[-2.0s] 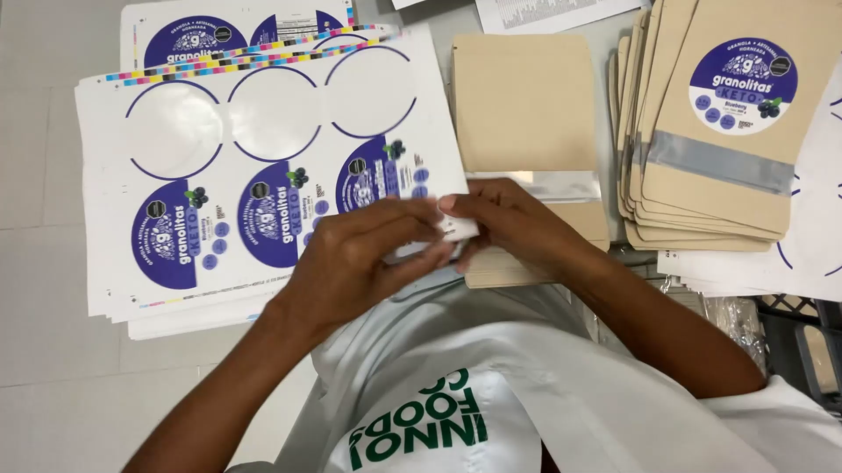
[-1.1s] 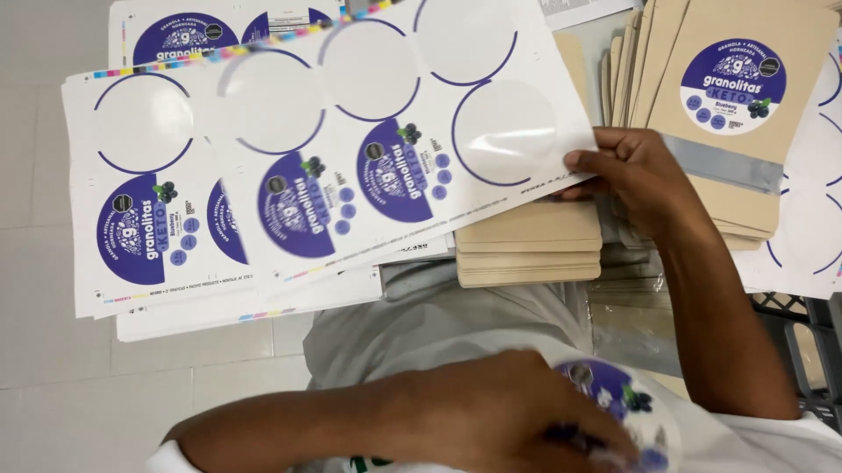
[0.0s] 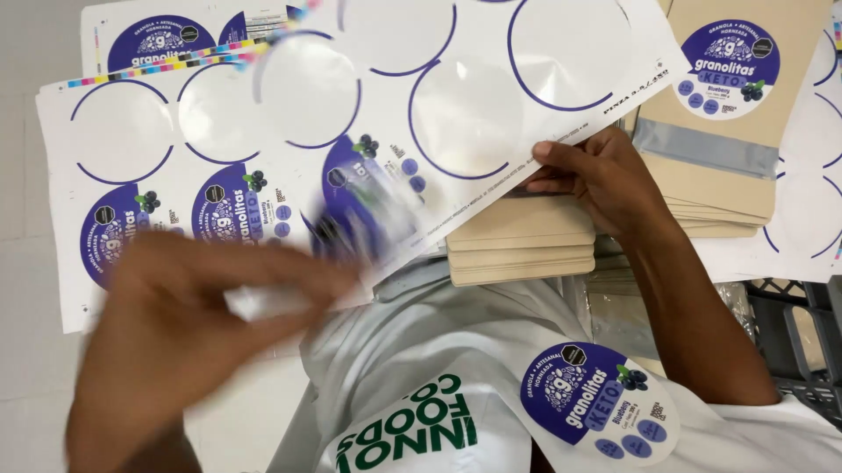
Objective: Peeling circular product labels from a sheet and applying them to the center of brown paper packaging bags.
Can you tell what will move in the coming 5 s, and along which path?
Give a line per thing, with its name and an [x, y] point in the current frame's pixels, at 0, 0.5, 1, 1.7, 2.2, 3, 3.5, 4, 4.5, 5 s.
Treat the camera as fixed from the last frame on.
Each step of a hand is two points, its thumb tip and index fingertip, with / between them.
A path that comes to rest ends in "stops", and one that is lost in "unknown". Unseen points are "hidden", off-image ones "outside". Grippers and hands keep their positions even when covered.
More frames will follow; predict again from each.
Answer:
white label backing sheet: [447, 92] [437, 91] [499, 46] [445, 12] hidden hidden hidden hidden hidden hidden
round purple granola label: [349, 243] [420, 421] [420, 421] [420, 421] [420, 421] [420, 421] [420, 421] [420, 421] [383, 364] [497, 136]
round purple granola label: [372, 181] [369, 185] [370, 98] [203, 48] [417, 90] [505, 111] [505, 112] [526, 101] [720, 62] [720, 62]
brown paper bag: [520, 214] [520, 214] [520, 214] [520, 214] [520, 214] [520, 214] [520, 214] [534, 115] [719, 88] [719, 88]
left hand: [338, 313]/[343, 273] [421, 223]/[396, 178] [341, 111]/[354, 111] [145, 34]/[174, 45] [389, 145]/[374, 93] [476, 82]/[456, 96] [459, 66]/[440, 39] [446, 83]/[421, 14] [378, 284]/[387, 287] [497, 110]/[464, 47]
right hand: [534, 149]/[532, 164] [434, 201]/[435, 193] [490, 120]/[498, 122] outside [467, 27]/[436, 80] [545, 83]/[555, 116] [462, 156]/[460, 95] [594, 131]/[603, 146] [774, 87]/[822, 60] [539, 112]/[540, 129]

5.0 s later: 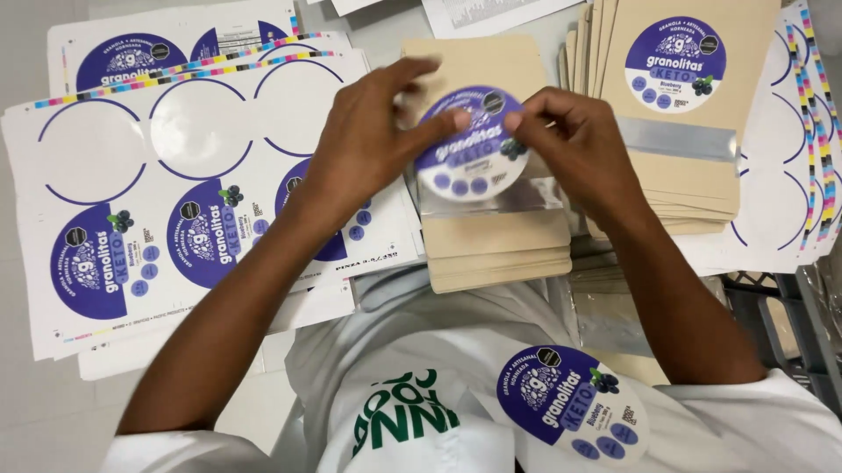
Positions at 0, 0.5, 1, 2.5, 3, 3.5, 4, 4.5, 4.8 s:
round purple granola label: [574, 406] [574, 406] [574, 406] [480, 128] [476, 119] [479, 122] [512, 96] [669, 72] [669, 72]
round purple granola label: [471, 145] [483, 122] [477, 126] [686, 73] [686, 73] [686, 73] [686, 73] hidden hidden
brown paper bag: hidden hidden hidden [484, 142] [484, 142] [484, 142] [511, 119] [666, 96] [666, 96]
left hand: [468, 120]/[434, 59] [443, 96]/[427, 111] [431, 79]/[411, 54] [473, 108]/[431, 46] [439, 100]/[423, 110] [431, 70]/[418, 44] [410, 75]/[399, 30] [381, 266]/[377, 218] [399, 255]/[391, 224]
right hand: [510, 120]/[512, 137] [523, 112]/[530, 128] [452, 154]/[449, 98] [517, 109]/[520, 126] [509, 104]/[521, 122] [446, 158]/[437, 105] [574, 123]/[584, 133] [701, 87]/[729, 64] [396, 206]/[377, 215]

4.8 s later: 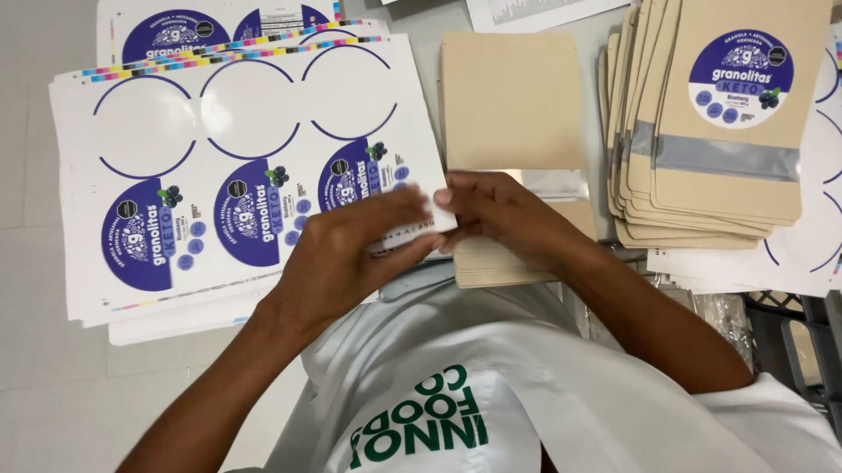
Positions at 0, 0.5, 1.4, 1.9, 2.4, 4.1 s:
white label backing sheet: [253, 171] [264, 168] [374, 149] [403, 149] [388, 109] hidden
round purple granola label: [363, 181] [361, 183] [605, 418] [595, 396] stops
round purple granola label: [263, 212] [263, 212] [263, 212] [397, 183] [363, 245] [434, 410]
left hand: [433, 247]/[429, 215] [371, 198]/[387, 183] [584, 432]/[615, 424] [432, 209]/[430, 182] [326, 257]/[327, 295] [387, 119]/[380, 76]
right hand: [435, 197]/[411, 205] [408, 201]/[385, 184] [541, 134]/[539, 131] [442, 199]/[441, 174] [525, 141]/[518, 145] unknown

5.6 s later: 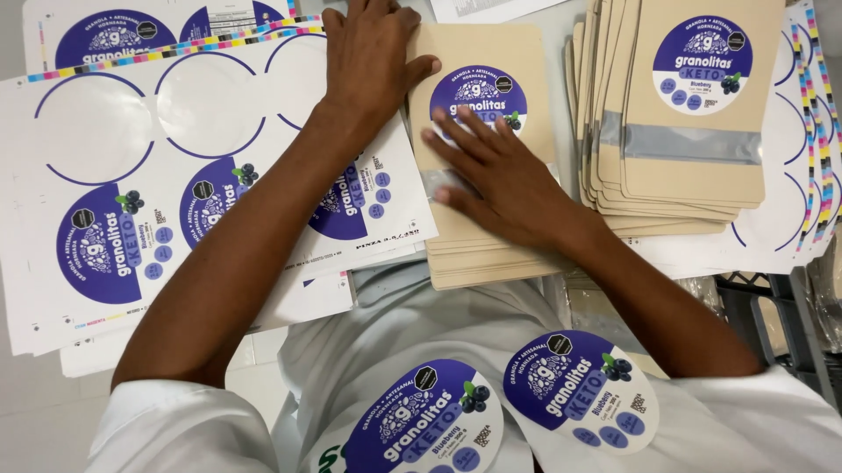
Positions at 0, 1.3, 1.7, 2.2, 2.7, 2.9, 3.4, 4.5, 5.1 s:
round purple granola label: [580, 393] [491, 111] [479, 110] [479, 112] [667, 41] [678, 61] [678, 61] [678, 61] hidden
round purple granola label: [424, 420] [424, 420] [424, 420] [424, 420] [424, 420] [404, 384] [466, 138] [482, 112] [633, 42]
brown paper bag: hidden [484, 135] [484, 135] [484, 135] [664, 81] [682, 87] [682, 87] [682, 87] hidden
brown paper bag: hidden hidden hidden hidden [490, 132] [490, 132] [490, 132] [490, 132] [632, 90]
left hand: [437, 60]/[412, 29] [461, 79]/[438, 93] [446, 80]/[424, 86] [431, 63]/[412, 28] [429, 331]/[438, 300] [392, 323]/[392, 318] [462, 101]/[460, 62] [436, 70]/[413, 34] [420, 100]/[413, 94]
right hand: [441, 188]/[430, 125] [526, 87]/[526, 105] [513, 84]/[524, 99] [464, 206]/[449, 148] [732, 94]/[741, 90] [750, 89]/[782, 66] [512, 112]/[513, 121] [455, 138]/[454, 83] [704, 87]/[719, 76]

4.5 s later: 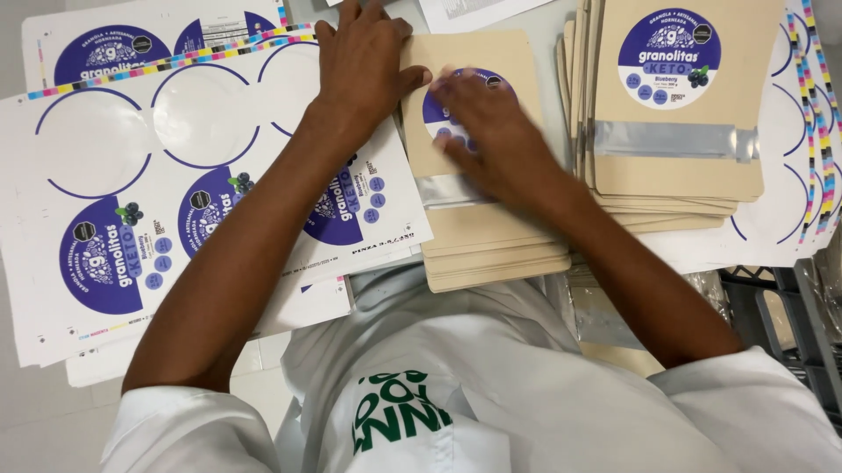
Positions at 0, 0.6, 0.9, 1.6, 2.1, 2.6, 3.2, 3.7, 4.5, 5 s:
white label backing sheet: [220, 184] [220, 184] [220, 184] [269, 172] [313, 139] [335, 149] [341, 153] [352, 135] [417, 123] [382, 88]
round purple granola label: [470, 114] [618, 41] [684, 54] stops
round purple granola label: [345, 197] [345, 197] [345, 197] [380, 173] [431, 121] [452, 139] [604, 166] [581, 407] stops
round purple granola label: [220, 213] [220, 213] [220, 213] [220, 213] [220, 213] [220, 213] [220, 213] [220, 213] [395, 155] [283, 83]
brown paper bag: [480, 137] [621, 87] [678, 81] stops
left hand: [426, 73]/[402, 38] [407, 105]/[400, 99] [422, 170]/[414, 171] [414, 207]/[411, 179] [357, 132]/[342, 90] [441, 182]/[430, 149] [443, 214]/[406, 128] [408, 221]/[405, 213] [421, 204]/[417, 171] [230, 103]/[248, 109]
right hand: [446, 140]/[444, 85] [696, 81]/[710, 69] [698, 77]/[720, 60] [437, 186]/[414, 183] [514, 144]/[497, 145] [459, 171]/[465, 117] [611, 171]/[607, 161] [626, 366]/[475, 341] [438, 199]/[427, 203] [484, 164]/[479, 157]

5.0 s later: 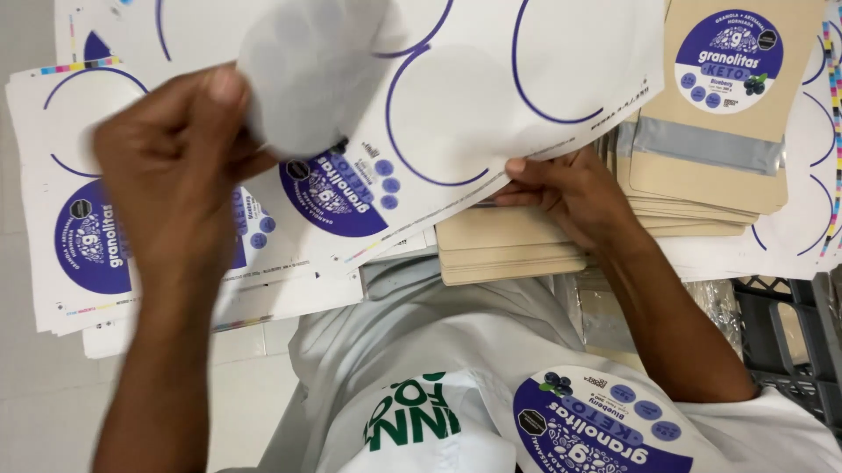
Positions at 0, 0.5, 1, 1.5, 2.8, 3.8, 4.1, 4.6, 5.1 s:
white label backing sheet: [408, 85] [436, 80] [557, 58] outside hidden hidden hidden hidden hidden
round purple granola label: [342, 187] [379, 169] [421, 62] [199, 20] [498, 117] [677, 55] [694, 71] stops
round purple granola label: [309, 76] [422, 389] [422, 389] [422, 389] [422, 389] [422, 389] [391, 251] [508, 106] [496, 109]
brown paper bag: [507, 226] [507, 226] [507, 226] [507, 226] [507, 226] [676, 92] [703, 95] stops
left hand: [258, 96]/[273, 102] [410, 216]/[385, 166] [389, 130]/[403, 110] outside/[174, 41] [466, 85]/[444, 92] [428, 308]/[442, 292] [387, 212]/[392, 206] [475, 85]/[453, 109] [463, 92]/[443, 93]
right hand: [507, 168]/[502, 160] [459, 171]/[461, 136] [488, 134]/[484, 131] outside [521, 85]/[547, 104] [747, 89]/[760, 76] [685, 82]/[696, 71] [531, 99]/[530, 111] [520, 103]/[548, 123]

